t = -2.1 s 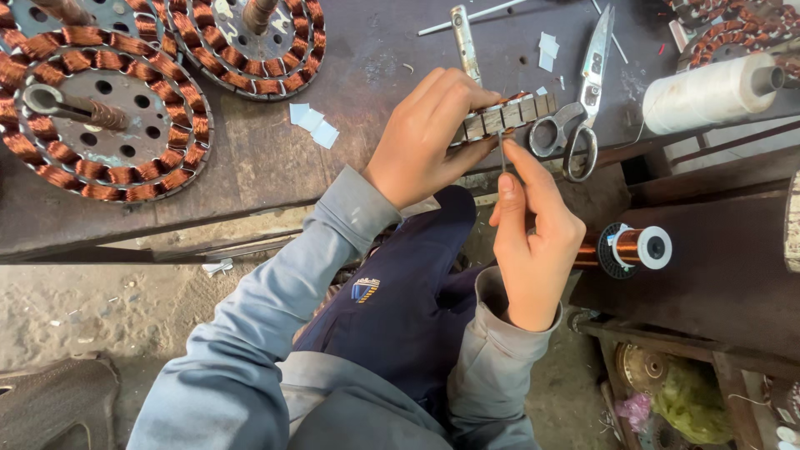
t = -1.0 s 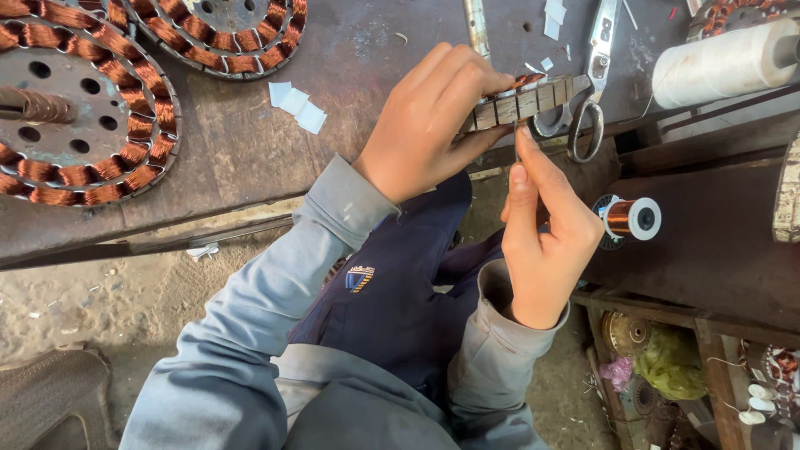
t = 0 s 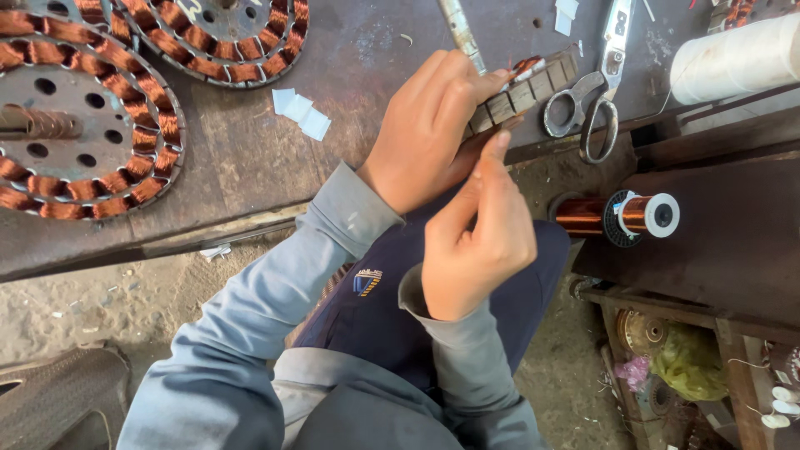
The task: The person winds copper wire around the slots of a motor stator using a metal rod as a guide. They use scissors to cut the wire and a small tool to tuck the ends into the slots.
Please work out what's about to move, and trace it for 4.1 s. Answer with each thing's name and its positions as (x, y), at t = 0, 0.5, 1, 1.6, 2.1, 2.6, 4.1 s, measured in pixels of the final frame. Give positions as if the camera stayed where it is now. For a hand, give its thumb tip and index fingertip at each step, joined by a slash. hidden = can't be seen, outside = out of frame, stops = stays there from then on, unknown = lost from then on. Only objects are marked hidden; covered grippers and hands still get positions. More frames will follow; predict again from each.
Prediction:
small copper-wound stator with steel shaft: (515, 95) (511, 81) (519, 97) (513, 116) (504, 155) (508, 149) (448, 118)
thin metal rod tool: (503, 125) (498, 118) (531, 128) (516, 148) hidden hidden (450, 159)
left hand: (507, 130)/(501, 74) (502, 117)/(495, 57) (506, 128)/(511, 79) (499, 142)/(500, 98) (504, 203)/(503, 162) (505, 195)/(498, 153) (442, 134)/(421, 109)
right hand: (486, 173)/(499, 129) (488, 162)/(499, 117) (548, 140)/(551, 138) (520, 164)/(530, 172) (508, 209)/(508, 215) (512, 204)/(516, 213) (451, 177)/(448, 172)

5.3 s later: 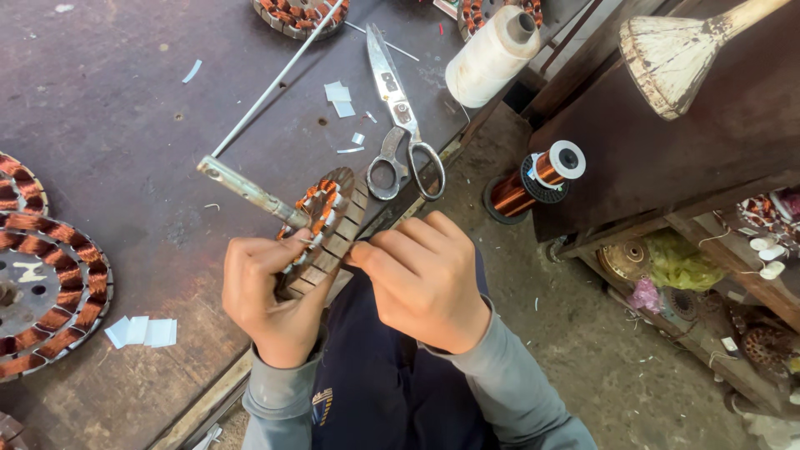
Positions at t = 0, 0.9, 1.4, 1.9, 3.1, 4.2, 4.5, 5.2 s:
small copper-wound stator with steel shaft: (320, 233) (289, 197) (283, 212) (284, 271) (314, 266) (328, 260) (321, 262) (328, 271)
thin metal rod tool: (342, 264) (370, 263) (397, 254) (375, 315) (363, 295) (356, 294) (358, 279) hidden
left hand: (335, 251)/(295, 246) (306, 214)/(259, 200) (290, 227)/(253, 220) (302, 272)/(264, 261) (326, 276)/(300, 257) (338, 281)/(310, 263) (334, 279)/(300, 263) (348, 285)/(329, 265)
right hand: (363, 258)/(352, 252) (364, 279)/(363, 277) (398, 270)/(382, 255) (389, 328)/(384, 298) (387, 317)/(372, 295) (365, 317)/(360, 312) (378, 293)/(368, 283) (402, 279)/(403, 281)

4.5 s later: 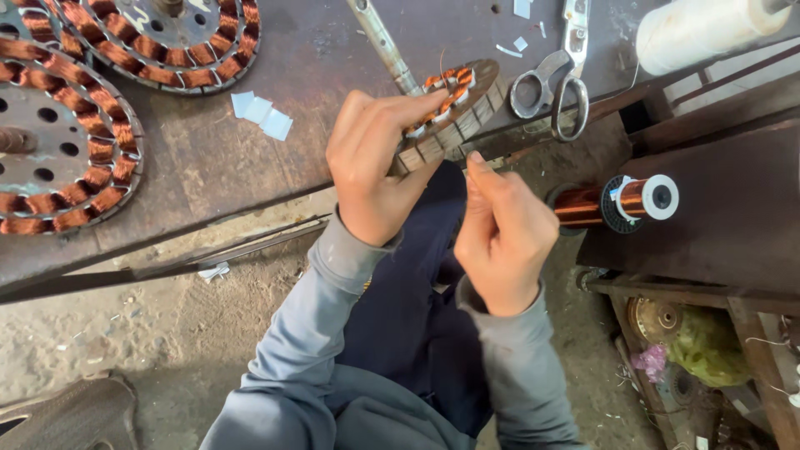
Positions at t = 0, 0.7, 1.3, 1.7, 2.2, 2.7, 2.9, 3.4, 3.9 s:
small copper-wound stator with steel shaft: (444, 115) (441, 130) (438, 118) (438, 120) (447, 109) (431, 81) (431, 74) (466, 87) (464, 78)
thin metal rod tool: (465, 151) hidden hidden hidden (469, 132) (438, 174) (439, 151) (473, 135) (463, 125)
left hand: (438, 146)/(434, 97) (449, 157)/(452, 119) (461, 157)/(465, 102) (454, 155)/(449, 108) (444, 134)/(435, 88) (436, 105)/(413, 66) (436, 101)/(409, 60) (456, 126)/(451, 67) (463, 122)/(449, 58)
right hand: (474, 176)/(474, 159) (487, 188)/(491, 187) (474, 188)/(469, 185) (471, 173)/(477, 172) (478, 143)/(486, 131) (445, 206)/(454, 178) (448, 188)/(452, 144) (479, 176)/(487, 129) (464, 178)/(474, 124)

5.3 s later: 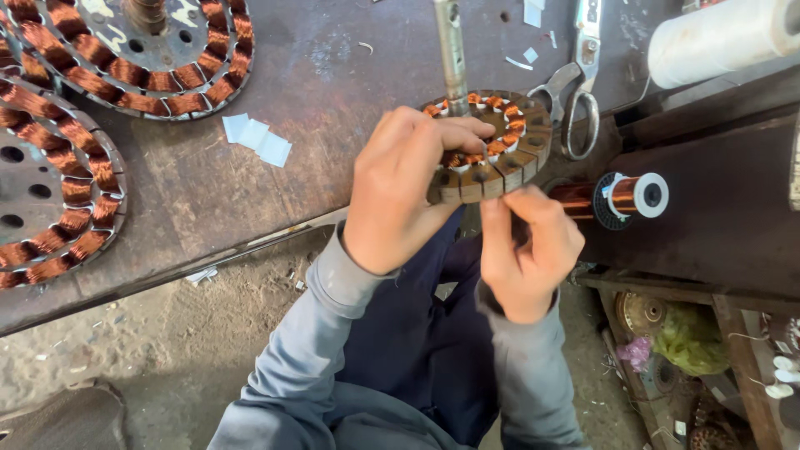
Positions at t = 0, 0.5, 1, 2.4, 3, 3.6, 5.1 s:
small copper-wound stator with steel shaft: (475, 145) (474, 136) (470, 132) (454, 94) (450, 173) (446, 158) (439, 121)
thin metal rod tool: hidden hidden (470, 229) hidden hidden hidden (452, 158)
left hand: (478, 182)/(468, 143) (476, 177)/(476, 126) (462, 161)/(462, 128) (450, 126)/(440, 70) (457, 182)/(470, 148) (452, 189)/(473, 156) (436, 140)/(427, 103)
right hand: (494, 192)/(511, 194) (489, 201)/(502, 207) (459, 256)/(465, 243) (470, 206)/(459, 150) (481, 219)/(480, 198) (458, 211)/(467, 203) (455, 179)/(460, 169)

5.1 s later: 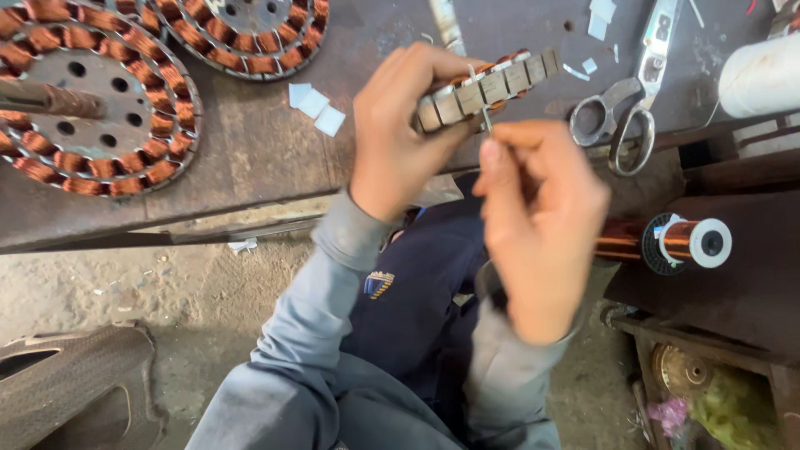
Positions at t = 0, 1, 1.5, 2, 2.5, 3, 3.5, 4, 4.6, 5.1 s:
small copper-wound stator with steel shaft: (482, 91) (458, 45) (465, 82) (464, 90) (477, 82) (453, 86) (465, 109) (464, 113) (451, 83) (459, 89)
thin metal rod tool: (488, 122) (481, 132) (488, 102) (473, 114) (473, 125) (472, 134) (472, 143) (473, 134) (474, 122) (476, 120)
left hand: (477, 112)/(475, 69) (483, 62)/(456, 20) (469, 99)/(471, 44) (474, 106)/(455, 67) (482, 108)/(459, 68) (445, 100)/(438, 72) (454, 131)/(457, 99) (454, 134)/(461, 102) (455, 100)/(435, 66) (460, 107)/(443, 71)
right hand: (487, 142)/(493, 135) (506, 185)/(503, 148) (504, 163)/(500, 113) (489, 172)/(484, 125) (460, 170)/(473, 121) (457, 164)/(460, 130) (481, 153)/(474, 152) (476, 151)/(473, 161) (490, 174)/(494, 133) (488, 169)/(492, 132)

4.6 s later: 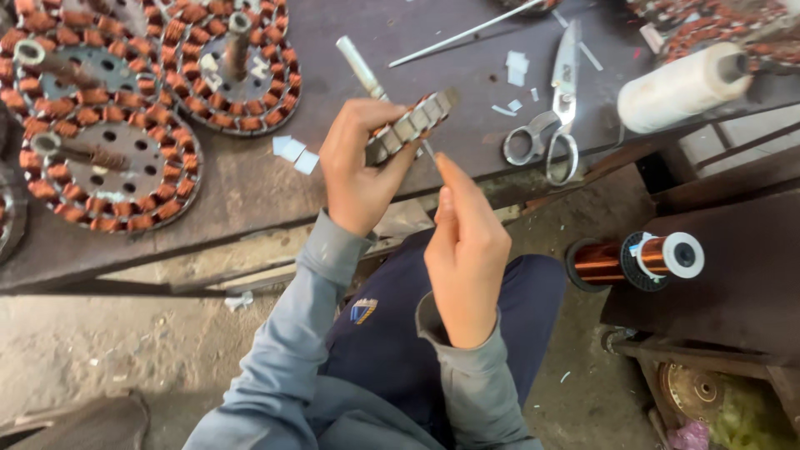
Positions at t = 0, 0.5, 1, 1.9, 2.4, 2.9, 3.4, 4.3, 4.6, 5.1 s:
small copper-wound stator with steel shaft: (410, 126) (417, 130) (427, 132) (434, 138) (436, 140) (441, 143) (432, 144) (410, 124) (398, 112) (410, 118)
thin metal rod tool: (429, 151) (431, 150) (434, 156) (454, 172) hidden hidden hidden (437, 167) (424, 164) (417, 150)
left hand: (416, 139)/(395, 114) (422, 144)/(402, 117) (429, 151)/(414, 122) (440, 169)/(436, 133) (441, 172)/(447, 139) (444, 176)/(454, 142) (448, 176)/(424, 148) (421, 138)/(397, 114) (406, 131)/(373, 99) (410, 144)/(391, 106)
right hand: (448, 190)/(446, 158) (447, 188)/(445, 158) (440, 183)/(440, 158) (453, 189)/(461, 178) (467, 178)/(472, 183) (465, 183)/(479, 176) (468, 191)/(476, 198) (455, 198)/(460, 188) (442, 197)/(440, 170) (432, 182)/(430, 161)

